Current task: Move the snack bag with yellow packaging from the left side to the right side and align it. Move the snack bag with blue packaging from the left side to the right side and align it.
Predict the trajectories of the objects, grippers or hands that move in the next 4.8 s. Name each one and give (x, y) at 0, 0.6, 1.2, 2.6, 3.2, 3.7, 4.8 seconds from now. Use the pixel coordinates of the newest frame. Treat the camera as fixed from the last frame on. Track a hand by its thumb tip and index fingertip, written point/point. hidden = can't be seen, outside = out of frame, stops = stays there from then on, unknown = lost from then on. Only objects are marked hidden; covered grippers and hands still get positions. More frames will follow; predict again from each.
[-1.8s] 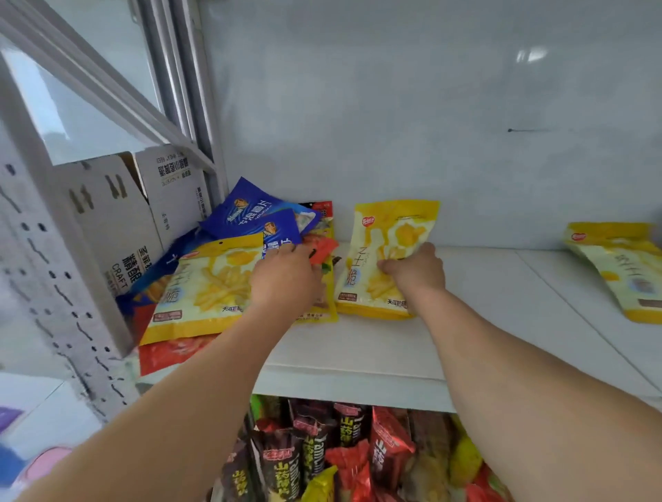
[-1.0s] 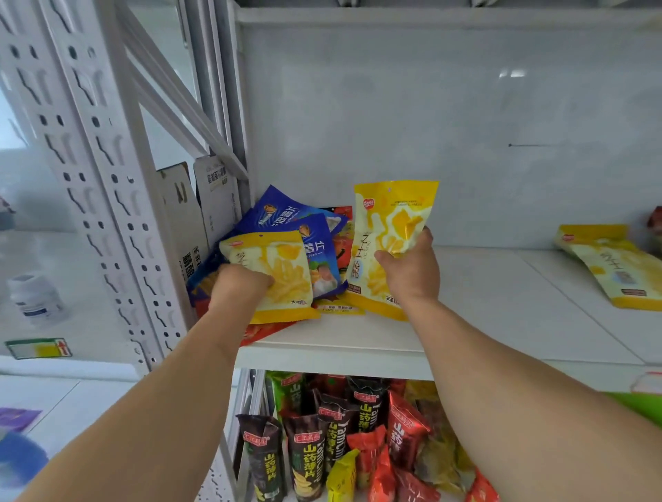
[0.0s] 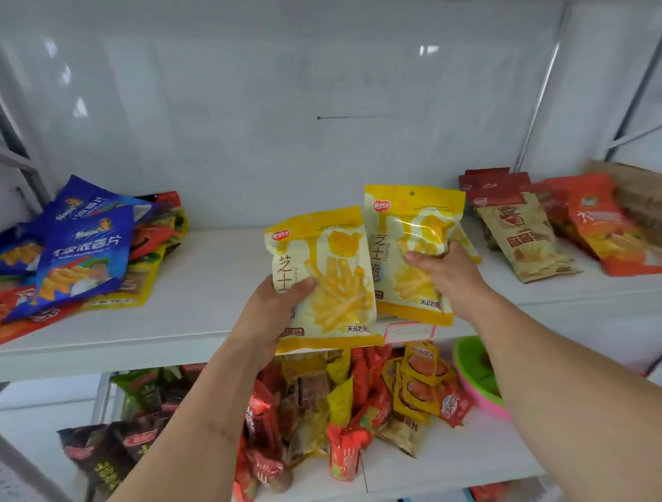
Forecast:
yellow cheese snack bag: (412, 254) (453, 243) (444, 235) (425, 209) stops
yellow cheese snack bag: (323, 282) (394, 256) (428, 256) (442, 252) (447, 247) stops
left hand: (314, 284)/(314, 275) (385, 256)/(384, 252) (422, 255)/(414, 254) (438, 239)/(409, 242) (342, 266)/(330, 267) (193, 291)/(188, 296) (99, 250)/(48, 252)
right hand: (401, 253)/(423, 243) (450, 244)/(457, 233) (450, 228)/(459, 225) (451, 222)/(461, 217) (377, 254)/(375, 254) (244, 273)/(245, 275) (97, 197)/(125, 201)

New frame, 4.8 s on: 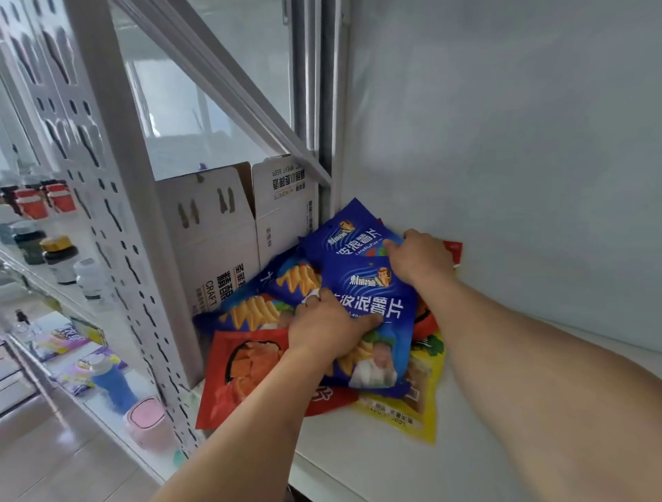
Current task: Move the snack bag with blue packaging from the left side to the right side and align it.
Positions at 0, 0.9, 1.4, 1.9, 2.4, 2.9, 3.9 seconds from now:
blue wavy chips bag: (367, 321) (406, 318) (618, 419) outside outside outside outside
blue wavy chips bag: (354, 238) (465, 238) outside outside outside outside outside
left hand: (378, 312)/(322, 288) (418, 302)/(399, 288) (633, 388)/(589, 368) outside outside outside outside/(646, 395)
right hand: (385, 236)/(404, 243) (487, 249)/(488, 264) outside outside outside outside outside

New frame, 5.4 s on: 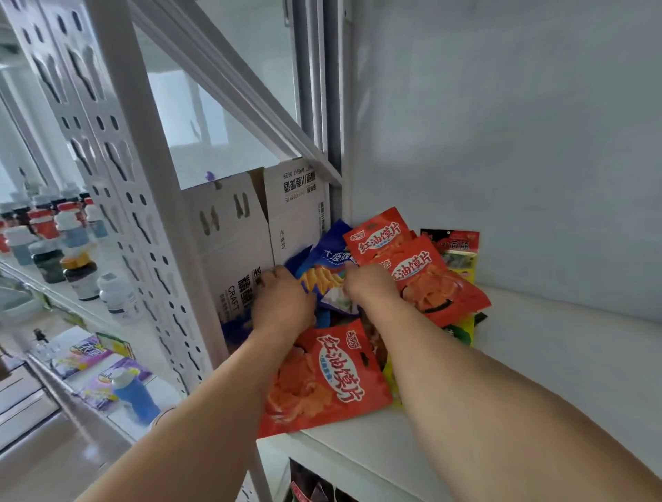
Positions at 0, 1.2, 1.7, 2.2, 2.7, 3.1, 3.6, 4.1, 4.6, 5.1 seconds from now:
blue wavy chips bag: (329, 271) (353, 265) (364, 270) (364, 271) (363, 271) (356, 268) (350, 256) (349, 248) (333, 228) (414, 211)
blue wavy chips bag: (259, 316) (304, 300) (310, 293) (309, 299) (314, 294) (324, 301) (337, 291) (341, 281) (323, 280) (341, 293)
left hand: (312, 293)/(280, 273) (292, 291)/(283, 281) (286, 276)/(282, 273) (288, 276)/(285, 283) (331, 311)/(280, 289) (354, 306)/(291, 305) (334, 289)/(297, 255) (336, 280)/(311, 259) (326, 277)/(314, 268) (349, 303)/(342, 300)
right hand: (357, 274)/(357, 263) (388, 271)/(390, 266) (397, 271)/(414, 264) (411, 265)/(410, 268) (407, 271)/(405, 271) (386, 257)/(396, 269) (375, 266)/(383, 271) (371, 248)/(377, 261) (345, 230)/(343, 229) (416, 211)/(409, 221)

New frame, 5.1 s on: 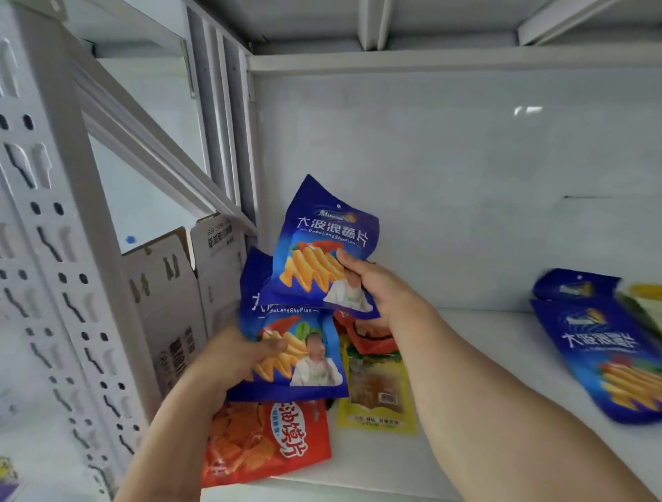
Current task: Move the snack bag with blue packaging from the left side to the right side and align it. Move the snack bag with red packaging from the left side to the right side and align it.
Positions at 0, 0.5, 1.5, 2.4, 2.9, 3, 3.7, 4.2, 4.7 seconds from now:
blue wavy chips bag: (324, 252) (455, 290) (585, 358) (604, 309) stops
blue wavy chips bag: (287, 333) (406, 384) (631, 419) (652, 386) (661, 384) outside outside stops
red snack bag: (370, 331) (370, 331) (370, 331) (370, 331) (370, 331) (370, 331) (370, 331) (367, 315) (355, 322)
red snack bag: (326, 275) (326, 275) (326, 275) (326, 275) (326, 275) (326, 275) (326, 275) (326, 275) (325, 290)
left hand: (288, 342)/(281, 341) (402, 391)/(395, 389) (628, 432)/(610, 426) outside/(608, 387) (630, 387)/(566, 361) (612, 390)/(563, 367) (428, 398)/(408, 392) (360, 340)/(349, 342) (320, 294)/(319, 303)
right hand: (333, 256)/(327, 264) (484, 294)/(479, 310) (643, 357)/(651, 342) (661, 364)/(655, 358) outside (647, 367)/(643, 349) (456, 380)/(443, 370) (395, 324)/(392, 318) (365, 312)/(391, 313)

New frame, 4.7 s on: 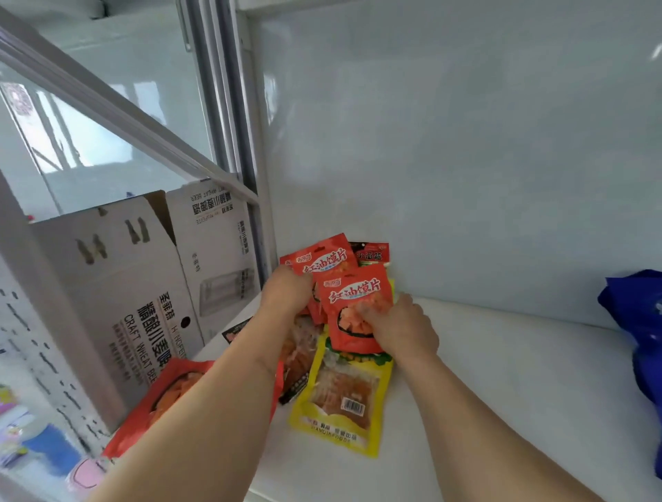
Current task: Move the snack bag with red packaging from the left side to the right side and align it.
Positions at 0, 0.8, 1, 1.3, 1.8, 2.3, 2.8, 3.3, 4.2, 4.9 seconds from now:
red snack bag: (357, 308) (399, 316) (432, 339) (497, 377) (533, 401) (537, 390) (537, 370) (527, 359) (561, 369) (561, 369)
red snack bag: (323, 269) (349, 259) (381, 262) (455, 281) (511, 298) (518, 303) (536, 303) stops
red snack bag: (291, 262) (291, 262) (291, 262) (291, 262) (291, 262) (291, 262) (291, 262) (291, 262) (291, 262) (307, 280)
left hand: (309, 273)/(309, 283) (337, 249)/(348, 255) (367, 247)/(373, 251) (449, 272)/(449, 270) (506, 302)/(509, 301) (510, 298)/(514, 303) (517, 286)/(524, 300) (474, 309)/(462, 306) (263, 309)/(263, 306) (280, 277)/(274, 277)
right hand: (357, 299)/(395, 304) (394, 318)/(412, 314) (433, 338)/(455, 330) (526, 369)/(541, 371) (570, 395)/(595, 395) (562, 378)/(596, 380) (562, 364)/(593, 365) (538, 363)/(559, 350) (324, 316)/(325, 306) (297, 282)/(337, 268)

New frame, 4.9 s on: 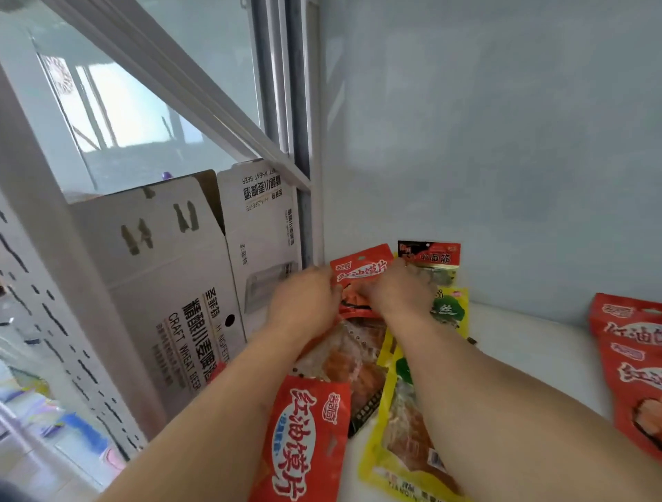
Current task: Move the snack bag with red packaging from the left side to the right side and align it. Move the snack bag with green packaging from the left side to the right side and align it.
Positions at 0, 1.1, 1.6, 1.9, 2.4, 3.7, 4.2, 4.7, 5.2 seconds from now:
red snack bag: (362, 279) (382, 287) (477, 388) outside outside outside stops
red snack bag: (290, 440) (250, 458) outside outside outside outside outside stops
green and yellow potato-shred packet: (443, 313) (443, 313) (443, 313) (443, 313) (443, 313) (443, 313) (443, 313) (430, 315) (430, 300)
green and yellow potato-shred packet: (414, 430) (414, 430) (414, 430) (414, 430) (414, 430) (414, 430) (414, 430) (420, 420) (423, 415)
left hand: (338, 277)/(329, 275) (257, 475)/(280, 395) outside/(299, 495) outside outside outside (585, 431)/(534, 389) (419, 361)/(375, 321) (425, 359)/(384, 326)
right hand: (351, 282)/(394, 267) (372, 291)/(393, 281) (472, 390)/(509, 380) outside outside outside outside (462, 330)/(479, 332) (444, 318)/(441, 332)

